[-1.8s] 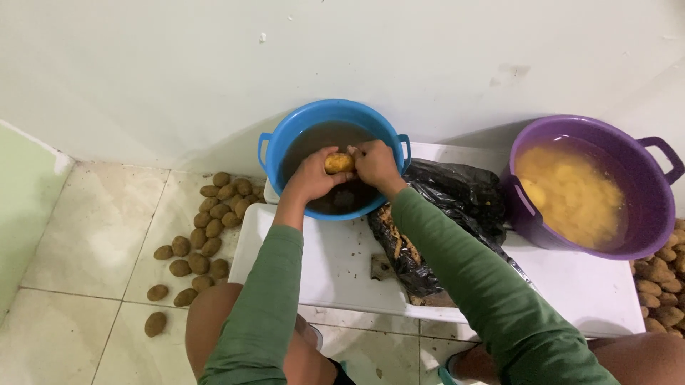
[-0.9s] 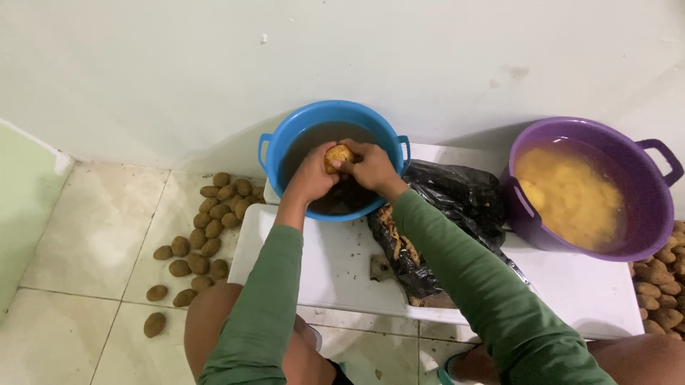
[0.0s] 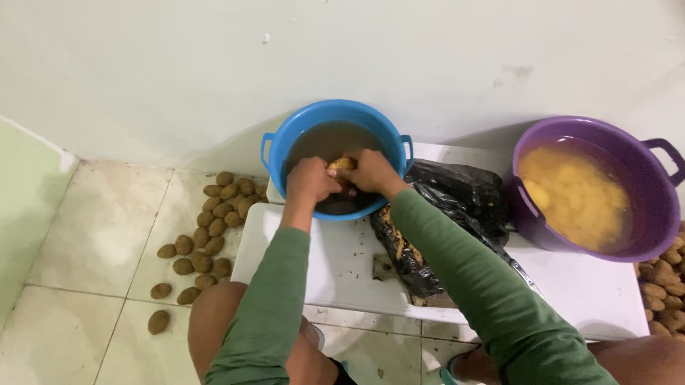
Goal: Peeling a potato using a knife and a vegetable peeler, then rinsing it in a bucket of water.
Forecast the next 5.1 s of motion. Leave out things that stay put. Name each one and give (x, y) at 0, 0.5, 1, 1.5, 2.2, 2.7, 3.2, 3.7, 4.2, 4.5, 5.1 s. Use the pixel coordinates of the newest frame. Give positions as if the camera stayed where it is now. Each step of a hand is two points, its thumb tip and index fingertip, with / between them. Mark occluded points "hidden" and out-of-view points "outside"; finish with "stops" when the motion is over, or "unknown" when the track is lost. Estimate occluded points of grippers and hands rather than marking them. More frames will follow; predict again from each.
yellow potato: (341, 166) (341, 171) (348, 115) (339, 140) (334, 141) (335, 153) (324, 156) (329, 157) (336, 150) (329, 155) (323, 148)
left hand: (341, 188)/(329, 177) (321, 182)/(319, 190) (321, 156)/(325, 167) (345, 158)/(334, 123) (335, 154)/(334, 123) (325, 168)/(331, 138) (322, 170)/(320, 143) (333, 175)/(325, 145) (329, 167)/(333, 137) (333, 173)/(327, 141) (322, 163)/(321, 136)
right hand: (333, 173)/(340, 158) (340, 176)/(343, 160) (342, 131)/(363, 111) (352, 141)/(353, 138) (358, 107)/(358, 109) (358, 127)/(366, 134) (367, 133)/(377, 137) (361, 149)/(363, 148) (360, 142)/(367, 150) (363, 153)/(365, 154) (440, 195)/(440, 180)

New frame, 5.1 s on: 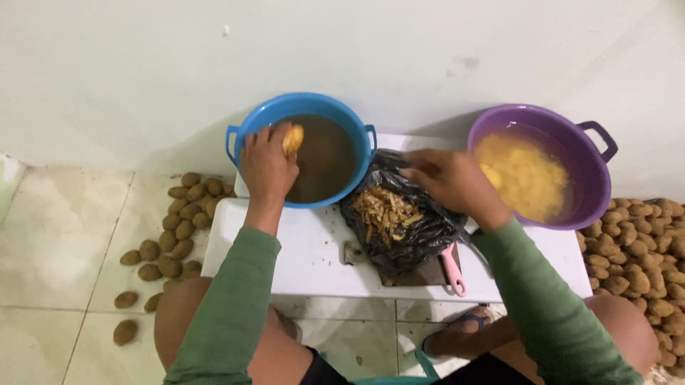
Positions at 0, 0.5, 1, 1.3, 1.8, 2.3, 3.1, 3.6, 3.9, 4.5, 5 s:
yellow potato: (291, 140) (292, 144) (284, 141) (291, 151) (336, 170) (391, 203) (398, 216) (400, 213) (402, 210) stops
pink vegetable peeler: (452, 267) (464, 247) (480, 258) (477, 241) (482, 202) (488, 223) (455, 222) (450, 211) (457, 208) (448, 210) (449, 211)
left hand: (291, 155)/(288, 128) (311, 154)/(282, 133) (300, 151)/(276, 127) (299, 165)/(285, 140) (360, 180)/(323, 160) (399, 215)/(388, 185) (383, 210)/(395, 192) (389, 202)/(400, 189) (390, 197)/(402, 185) (396, 202)/(410, 192) (397, 199)/(407, 188)
right hand: (403, 176)/(402, 163) (454, 264)/(462, 252) (486, 277)/(489, 260) (483, 264)/(480, 242) (468, 220)/(459, 198) (457, 241)/(453, 212) (425, 242)/(425, 211) (423, 235)/(424, 206) stops

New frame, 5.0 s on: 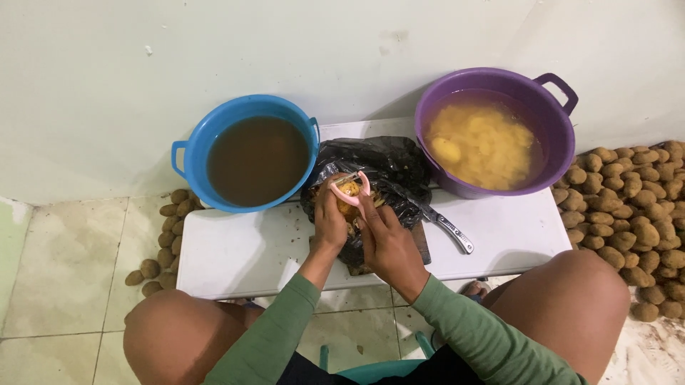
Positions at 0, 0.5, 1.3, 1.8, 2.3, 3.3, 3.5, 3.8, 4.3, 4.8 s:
yellow potato: (347, 197) (346, 194) (345, 190) (343, 186) (340, 184) (332, 180) (330, 180) stops
left hand: (337, 189)/(349, 177) (324, 184)/(348, 173) (325, 183)/(346, 171) (324, 181)/(344, 169) (316, 177)/(336, 164) (309, 174)/(326, 163) (304, 174)/(322, 163) stops
right hand: (363, 223)/(361, 193) (366, 225)/(362, 195) (363, 227)/(360, 194) (362, 228)/(360, 197) (364, 231)/(360, 199) (358, 233)/(355, 202) (358, 235)/(353, 204) stops

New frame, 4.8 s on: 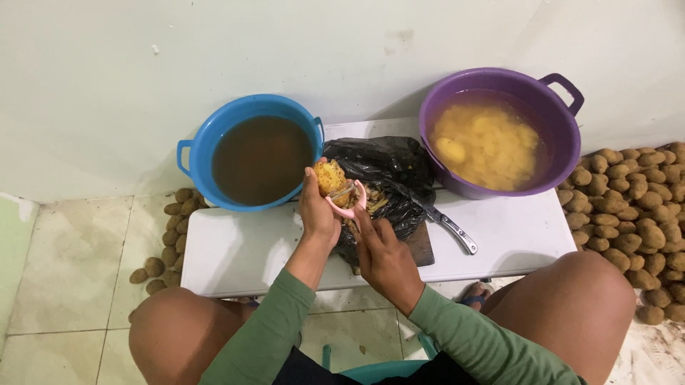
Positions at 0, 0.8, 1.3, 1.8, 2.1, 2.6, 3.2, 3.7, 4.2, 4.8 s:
yellow potato: (331, 179) (328, 185) (330, 185) (329, 184) (324, 184) (325, 189) (321, 189) (344, 181) (341, 193) (342, 196)
pink vegetable peeler: (352, 209) (350, 213) (352, 212) (351, 211) (349, 213) (350, 216) (350, 217) (372, 198) (364, 205) (358, 210)
left hand: (306, 171)/(324, 160) (302, 167)/(334, 169) (305, 169)/(335, 171) (302, 169)/(332, 169) (296, 168)/(325, 168) (298, 172)/(325, 170) (289, 177)/(317, 172) (328, 171)/(339, 163) (354, 226)/(355, 178) (351, 222)/(357, 184)
right hand: (360, 238)/(356, 208) (359, 242)/(353, 213) (360, 240)/(355, 211) (361, 240)/(353, 208) (358, 242)/(353, 214) (359, 246)/(353, 216) (355, 249)/(356, 216) (380, 228)/(378, 197) (375, 233)/(370, 202) (371, 237)/(361, 208)

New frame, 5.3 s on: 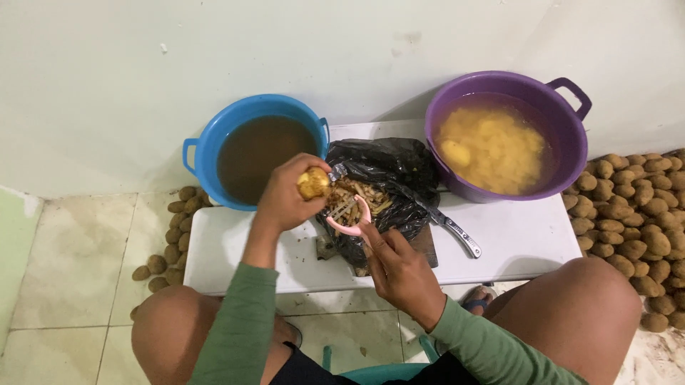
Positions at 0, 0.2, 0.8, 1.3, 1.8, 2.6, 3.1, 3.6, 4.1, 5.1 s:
yellow potato: (314, 184) (323, 188) (362, 203) (351, 196) (374, 201) (369, 196) (357, 197) (357, 200) (352, 194) (341, 185)
pink vegetable peeler: (355, 225) (366, 206) (401, 179) (388, 183) (397, 180) (392, 192) (374, 192) (374, 196) (371, 195) (365, 200)
left hand: (322, 203)/(328, 174) (327, 211)/(337, 174) (372, 227)/(371, 178) (363, 212)/(361, 177) (387, 222)/(384, 172) (361, 202)/(362, 167) (338, 183)/(357, 175) (337, 185)/(361, 181) (335, 182)/(355, 180) (324, 175)/(333, 171)
right hand: (372, 252)/(361, 224) (381, 235)/(373, 205) (391, 203)/(399, 175) (393, 202)/(397, 177) (395, 200)/(393, 182) (375, 217)/(393, 188) (384, 214)/(381, 188) (381, 219)/(378, 193) (378, 221)/(375, 194) (372, 229)/(370, 201)

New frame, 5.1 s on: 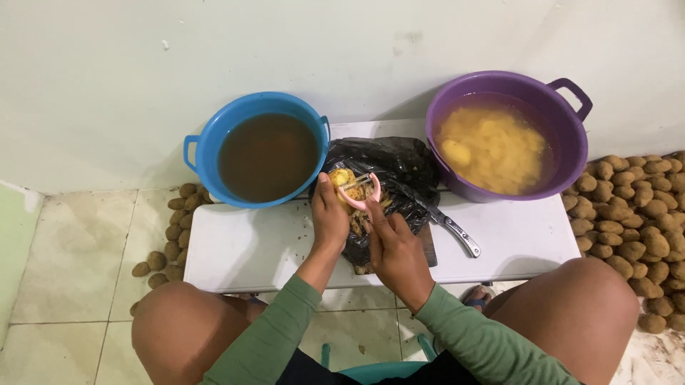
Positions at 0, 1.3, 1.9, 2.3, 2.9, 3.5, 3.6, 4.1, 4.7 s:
yellow potato: (342, 184) (334, 181) (328, 181) (306, 174) (317, 174) (330, 185) (333, 186) (337, 182) (337, 180)
pink vegetable peeler: (366, 199) (361, 206) (359, 209) (351, 225) (375, 191) (392, 187) (389, 186) (362, 196) (361, 200)
left hand: (325, 173)/(334, 170) (309, 176)/(336, 168) (308, 167)/(321, 158) (275, 166)/(308, 164) (290, 158)/(310, 149) (331, 162)/(335, 164) (341, 166)/(343, 168) (314, 166)/(338, 162) (314, 168)/(336, 161)
right hand: (372, 228)/(370, 200) (368, 234)/(365, 205) (367, 238)/(364, 208) (355, 255)/(355, 224) (396, 213)/(385, 201) (407, 206)/(399, 195) (407, 203)/(396, 193) (378, 223)/(366, 202) (373, 230)/(364, 203)

